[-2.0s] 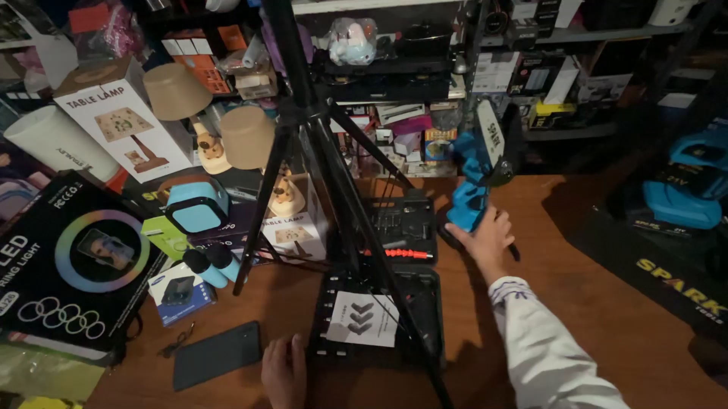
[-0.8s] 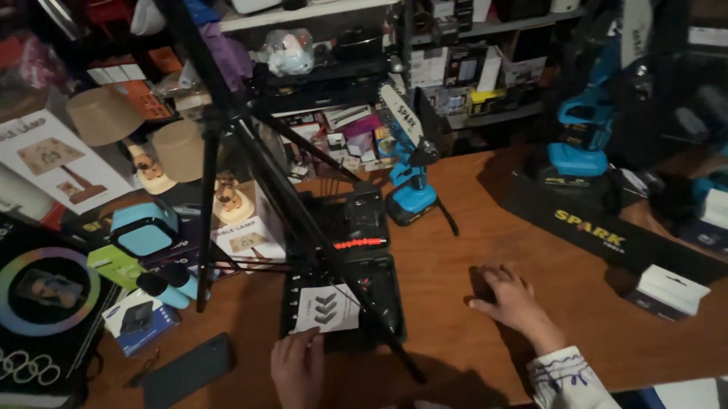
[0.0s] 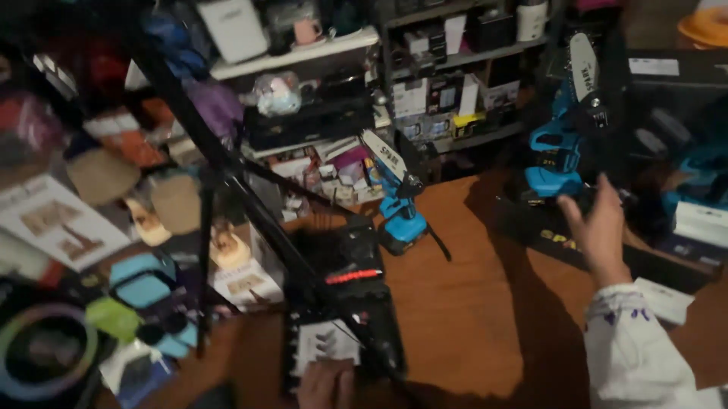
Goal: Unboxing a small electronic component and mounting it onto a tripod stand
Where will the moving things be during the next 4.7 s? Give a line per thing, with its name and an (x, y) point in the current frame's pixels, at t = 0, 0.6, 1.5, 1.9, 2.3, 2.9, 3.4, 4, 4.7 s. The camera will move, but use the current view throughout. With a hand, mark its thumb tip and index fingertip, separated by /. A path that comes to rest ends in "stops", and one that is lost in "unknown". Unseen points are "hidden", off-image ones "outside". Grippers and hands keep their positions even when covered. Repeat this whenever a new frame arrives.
blue mini chainsaw: (565, 131) (580, 133) (560, 127) (524, 143) (476, 212) (433, 253) (522, 228) (445, 256) (438, 246)
left hand: (347, 366)/(352, 362) (393, 383)/(393, 375) (358, 406)/(362, 393) (354, 404)/(357, 390) (342, 408)/(347, 395) outside/(346, 407) outside/(350, 404) outside outside
right hand: (562, 201)/(601, 176) (558, 168)/(579, 139) (547, 163)/(572, 136) (511, 181)/(529, 152) (472, 239)/(481, 224) (437, 278)/(441, 256) (519, 256)/(526, 243) (449, 280)/(456, 267) (439, 269)/(452, 261)

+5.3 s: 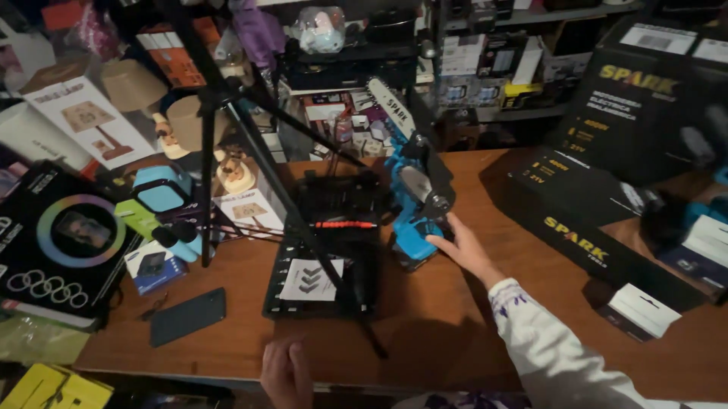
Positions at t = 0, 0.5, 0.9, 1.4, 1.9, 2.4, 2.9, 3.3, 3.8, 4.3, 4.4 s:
blue mini chainsaw: (419, 214) (428, 230) stops
small white and navy box: (698, 253) (698, 253) (698, 253) (604, 291) (501, 333) (308, 342) (301, 335) (301, 333) (303, 354) (311, 354) (313, 352)
left hand: (293, 345)/(303, 335) (329, 325)/(341, 319) (364, 320)/(375, 316) (371, 321)/(380, 323) (360, 351)/(351, 325) (287, 362)/(282, 320) (286, 342)/(284, 319) (289, 344)/(286, 310) (286, 353)/(285, 328) (300, 349)/(299, 331) (301, 348)/(300, 329)
right hand: (430, 237)/(437, 214) outside (701, 268)/outside unknown

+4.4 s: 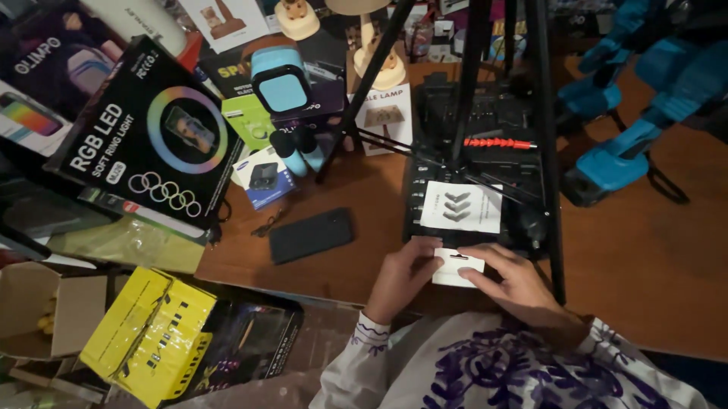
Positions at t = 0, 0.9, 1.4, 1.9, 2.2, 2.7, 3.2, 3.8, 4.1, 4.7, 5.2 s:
black charger block: hidden hidden hidden hidden hidden hidden (456, 267) (461, 264) (458, 265) (448, 253) (446, 255)
left hand: (445, 262)/(443, 242) (439, 268)/(440, 239) (438, 252)/(440, 239) (428, 247)/(428, 246) (433, 255)/(432, 253) (434, 257)/(432, 253) (421, 249)/(419, 251) (435, 262)/(438, 253) (447, 283)/(445, 262) (431, 279)/(440, 238) (445, 279)/(450, 235)
right hand: (465, 274)/(459, 253) (483, 268)/(483, 245) (474, 273)/(481, 247) (464, 285)/(470, 266) (466, 291)/(450, 267) (465, 289)/(456, 276) (470, 285)/(463, 286) (472, 284)/(467, 289) (472, 293)/(473, 298) (471, 290)/(475, 270) (461, 270)/(457, 246)

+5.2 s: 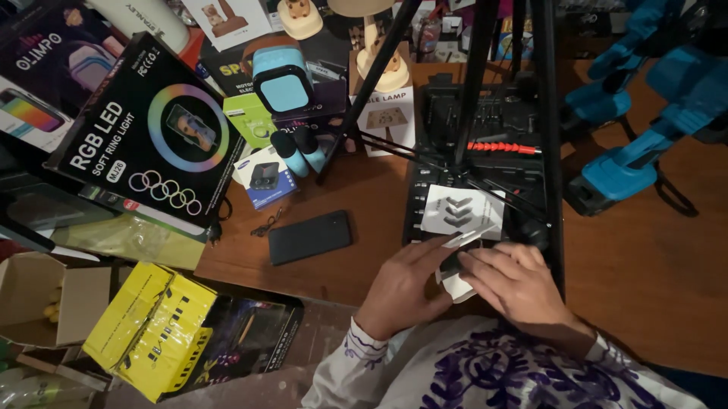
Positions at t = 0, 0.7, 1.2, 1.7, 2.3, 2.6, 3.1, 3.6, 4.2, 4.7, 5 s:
small white and navy box: (457, 267) (453, 262) (452, 262) (458, 269) (445, 266) (422, 238) (441, 236) (456, 228) (440, 237) (446, 244) (446, 247)
black charger block: (452, 264) (448, 252) (448, 252) (454, 264) (459, 262) (486, 291) hidden hidden (453, 279) stops
left hand: (450, 288)/(456, 243) (444, 276)/(457, 226) (445, 283)/(456, 226) (452, 299)/(463, 236) (415, 285)/(432, 236) (395, 258)/(400, 226) (419, 252)/(419, 226) (429, 257)/(446, 242) (425, 261)/(418, 221) (441, 272)/(436, 226) (437, 268)/(437, 231)
right hand: (467, 279)/(462, 254) (453, 263)/(457, 244) (451, 262)/(459, 247) (454, 272)/(463, 255) (465, 279)/(481, 259) (479, 297)/(488, 279) (452, 303)/(456, 283) (456, 276)/(459, 271) (462, 257)/(450, 234) (458, 241)/(448, 224) (457, 245)/(447, 242)

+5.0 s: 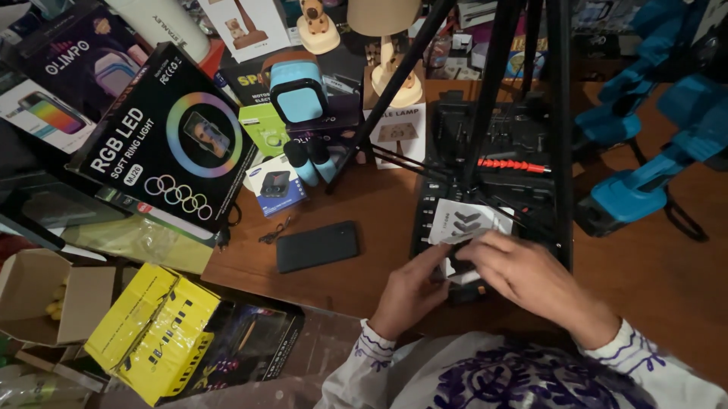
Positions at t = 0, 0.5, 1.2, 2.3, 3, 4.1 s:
coiled black cable: (461, 260) (469, 261) (521, 248) (508, 265) stops
left hand: (449, 283)/(450, 245) (444, 283)/(447, 245) (452, 286)/(443, 244) (444, 287)/(428, 258) (453, 297)/(427, 250) (452, 293)/(443, 278)
right hand: (472, 260)/(462, 257) (479, 277)/(462, 251) (534, 260)/(547, 246) (490, 278)/(494, 248) (477, 290)/(483, 258) (479, 293)/(476, 268)

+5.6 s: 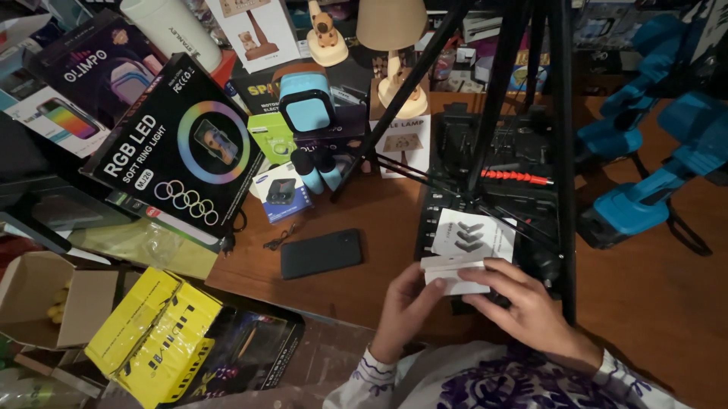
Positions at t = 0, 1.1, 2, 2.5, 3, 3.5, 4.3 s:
small white and navy box: (456, 276) (384, 198) (471, 282) (467, 285) (470, 294) (398, 226) (377, 194)
left hand: (440, 280)/(446, 264) (378, 197)/(368, 194) (456, 281)/(454, 270) (464, 295)/(453, 278) (468, 298)/(465, 272) (392, 236)/(382, 223) (410, 239)/(400, 220)
right hand: (471, 299)/(461, 272) (470, 309)/(461, 279) (482, 270)/(478, 268) (476, 290)/(475, 263) (479, 287)/(481, 277) (481, 290)/(487, 248) (481, 322)/(473, 292)

